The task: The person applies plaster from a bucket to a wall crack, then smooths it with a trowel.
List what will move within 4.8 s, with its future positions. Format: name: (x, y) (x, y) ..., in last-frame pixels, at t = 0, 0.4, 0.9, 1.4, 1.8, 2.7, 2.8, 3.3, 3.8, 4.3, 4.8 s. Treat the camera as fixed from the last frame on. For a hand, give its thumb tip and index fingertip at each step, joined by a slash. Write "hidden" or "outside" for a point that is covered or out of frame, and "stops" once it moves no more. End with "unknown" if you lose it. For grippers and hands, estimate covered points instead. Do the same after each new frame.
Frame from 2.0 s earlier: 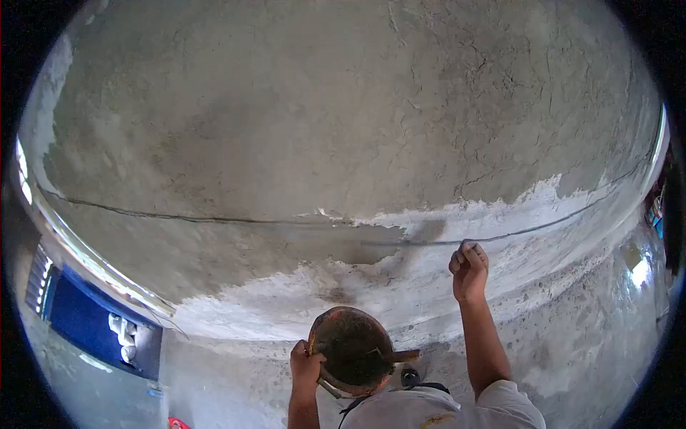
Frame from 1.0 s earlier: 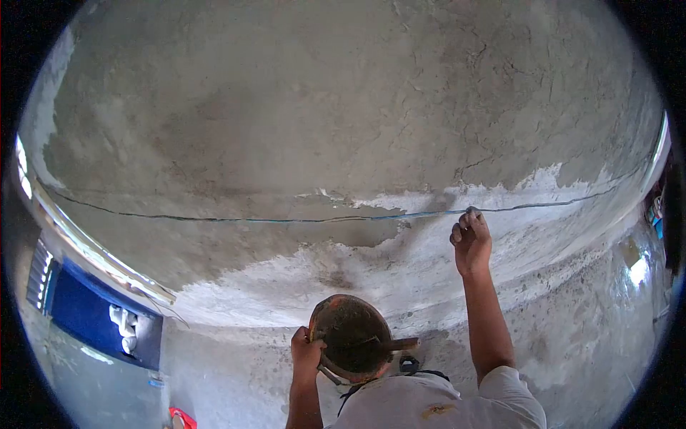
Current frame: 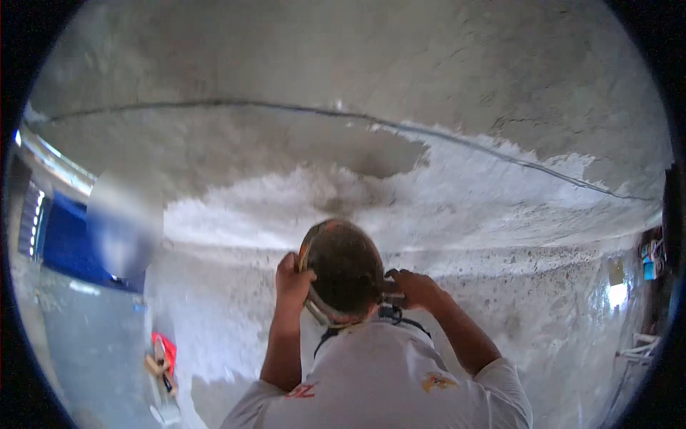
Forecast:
orange plaster bucket: (341, 270) (341, 265) (321, 271) (307, 281) (312, 280) (355, 256) (355, 256) (361, 264) (352, 273) (344, 272) (330, 280)
pointed metal trowel: (381, 293) (362, 267) (352, 272) (340, 276) (341, 292) (400, 248) (403, 238) (407, 173) (434, 153) (384, 165) (427, 160)
left hand: (313, 274)/(301, 272) (311, 273)/(298, 268) (296, 276)/(284, 268) (283, 277)/(275, 271) (293, 275)/(288, 262) (322, 262)/(307, 255) (321, 258)/(309, 255) (327, 270)/(315, 264) (319, 276)/(309, 270) (312, 281)/(300, 275) (298, 288)/(287, 283)
right hand: (392, 302)/(386, 279) (397, 288)/(386, 272) (381, 288)/(375, 271) (376, 288)/(372, 272) (374, 297)/(363, 285) (434, 281)/(436, 262) (434, 273)/(436, 257) (425, 218)/(432, 220) (440, 196)/(437, 204) (407, 208)/(411, 215) (438, 195)/(433, 210)

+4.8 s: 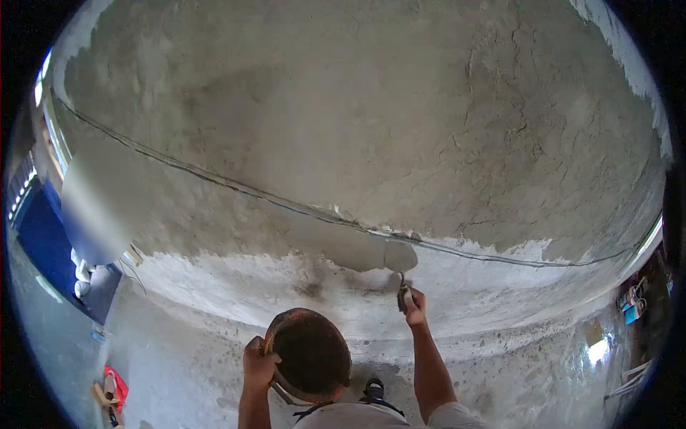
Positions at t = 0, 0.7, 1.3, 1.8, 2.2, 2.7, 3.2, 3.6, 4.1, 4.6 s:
orange plaster bucket: (308, 355) (309, 352) (313, 351) (318, 348) (319, 350) (328, 352) (335, 339) (343, 331) (350, 336) (343, 339)
pointed metal trowel: (400, 260) (414, 273) (405, 287) (358, 349) (345, 352) (347, 374) (379, 333) (402, 290) (406, 262) (391, 268)
left hand: (277, 358)/(268, 352) (274, 358)/(264, 352) (280, 357)/(270, 350) (291, 352)/(283, 346) (293, 353)/(283, 346) (304, 347)/(295, 340) (307, 340)/(296, 333) (312, 331)/(300, 328) (320, 339)/(310, 334) (314, 344)/(305, 340)
right hand: (407, 289)/(402, 302) (418, 302)/(414, 316) (409, 311)/(406, 324) (398, 361)/(400, 349) (373, 350)/(366, 345) (372, 370)/(360, 364) (401, 357)/(405, 344) (415, 325)/(416, 326) (415, 294)/(409, 303) (405, 299)/(406, 306)

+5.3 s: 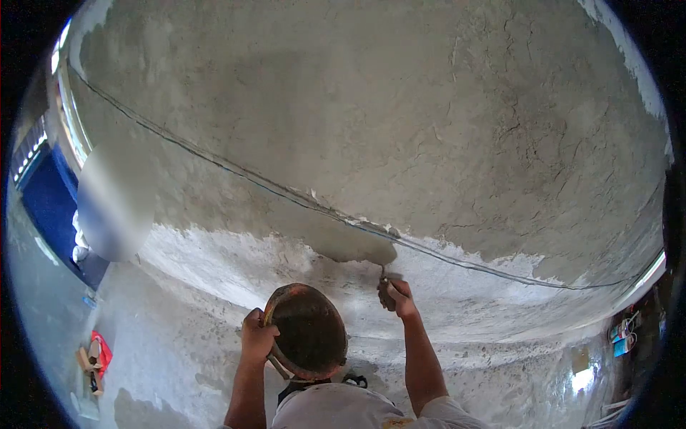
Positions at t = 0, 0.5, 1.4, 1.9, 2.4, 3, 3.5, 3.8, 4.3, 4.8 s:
orange plaster bucket: (307, 331) (296, 332) (292, 337) (304, 335) (307, 345) (306, 330) (305, 318) (306, 318) (306, 323) (293, 331)
pointed metal trowel: (381, 255) (388, 260) (327, 347) (330, 347) (327, 363) (313, 347) (376, 294) (395, 275) (388, 292) (370, 284)
left hand: (275, 330)/(267, 327) (267, 331)/(257, 326) (267, 339)/(259, 332) (279, 335)/(269, 326) (284, 337)/(276, 327) (278, 330)/(270, 319) (275, 314)/(266, 308) (278, 316)/(268, 308) (276, 320)/(267, 314) (264, 330)/(255, 324)
right hand: (389, 283)/(382, 291) (391, 296)/(384, 305) (365, 360)/(365, 350) (358, 342)/(356, 336) (349, 362)/(343, 355) (345, 361)/(342, 349) (385, 335)/(390, 323) (399, 314)/(400, 311) (393, 323)/(390, 330) (381, 313)/(383, 320)

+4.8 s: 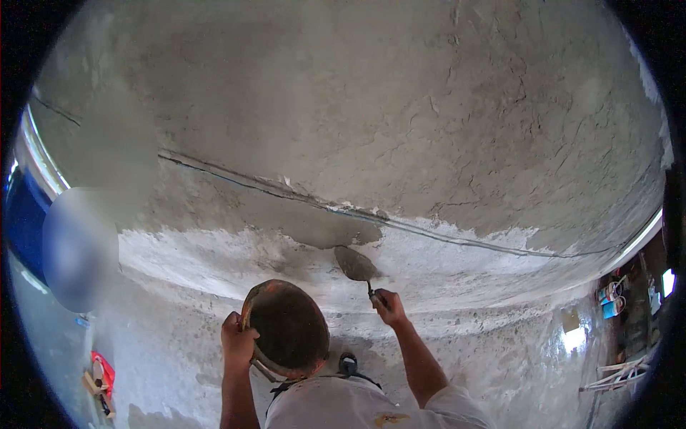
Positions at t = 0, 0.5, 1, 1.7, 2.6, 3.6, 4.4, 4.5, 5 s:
orange plaster bucket: (285, 329) (280, 336) (263, 342) (250, 350) (261, 324) (276, 314) (259, 321) (257, 322) (254, 327)
pointed metal trowel: (358, 267) (375, 274) (303, 354) (283, 367) (325, 312) (372, 258) (302, 326) (290, 323) (286, 332)
left hand: (255, 333)/(244, 329) (250, 343)/(240, 337) (242, 349)/(231, 342) (230, 344)/(221, 338) (232, 321)/(223, 315) (245, 318)/(236, 313) (234, 327)/(223, 322) stops
right hand: (373, 296)/(376, 303) (381, 304)/(380, 309) (342, 353)/(341, 348) (312, 370)/(303, 360) (344, 336)/(348, 326) (379, 286)/(377, 296) (337, 318)/(332, 313) (323, 314)/(320, 311) (305, 332)/(295, 324)

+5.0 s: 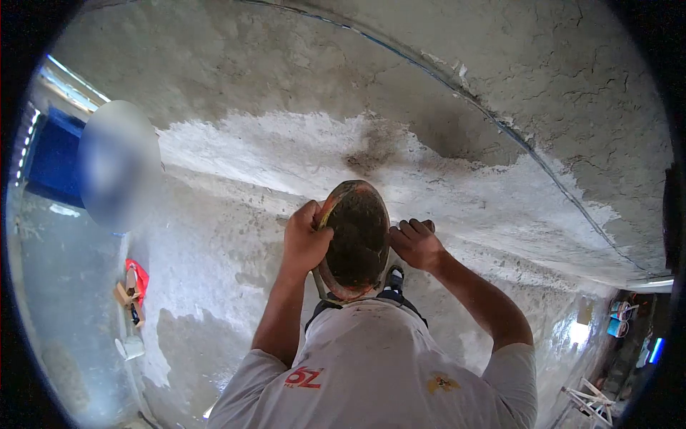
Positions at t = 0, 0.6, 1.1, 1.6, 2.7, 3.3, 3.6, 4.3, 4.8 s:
orange plaster bucket: (353, 239) (357, 237) (372, 232) (366, 246) (353, 246) (351, 247) (356, 249) (342, 245) (341, 244)
pointed metal trowel: (378, 246) (386, 230) (446, 177) (453, 135) (461, 151) (492, 173) (470, 160) (392, 242) (361, 231)
left hand: (325, 233)/(315, 225) (322, 232)/(310, 227) (332, 229)/(318, 224) (329, 241)/(316, 235) (315, 242)/(302, 238) (313, 244)/(301, 238) (318, 247)/(307, 239) (311, 245)/(298, 238) (307, 244)/(298, 237)
right hand: (400, 248)/(392, 237) (419, 248)/(421, 233) (455, 219)/(461, 207) (454, 186)/(451, 186) (448, 170)/(446, 174) (479, 208)/(469, 212) (467, 199)/(461, 208) (438, 246)/(440, 240) (387, 236)/(379, 226)

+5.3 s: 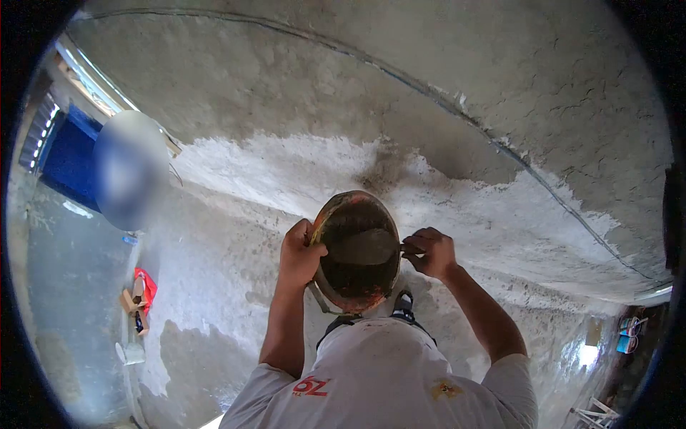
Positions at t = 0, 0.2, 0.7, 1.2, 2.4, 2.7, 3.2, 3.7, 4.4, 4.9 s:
orange plaster bucket: (355, 252) (356, 249) (385, 247) (404, 258) (381, 260) (382, 260) (384, 264) (380, 263) (384, 269) (388, 265)
pointed metal trowel: (372, 247) (402, 228) (520, 164) (512, 123) (533, 124) (519, 120) (518, 84) (532, 136) (531, 146) (605, 162)
left hand: (323, 251)/(312, 243) (322, 246)/(312, 238) (351, 236)/(339, 231) (378, 245)/(366, 238) (355, 252)/(345, 247) (355, 253)/(346, 247) (355, 257)/(346, 251) (351, 258)/(344, 252) (355, 262)/(343, 256) (358, 257)/(346, 250)
right hand: (409, 255)/(406, 244) (435, 246)/(438, 231) (529, 205)/(536, 190) (545, 172)/(552, 187) (577, 167)/(589, 172) (557, 143)/(568, 141) (575, 130)/(586, 130) (567, 165)/(578, 158) (565, 178)/(571, 162) (618, 223)/(624, 213)

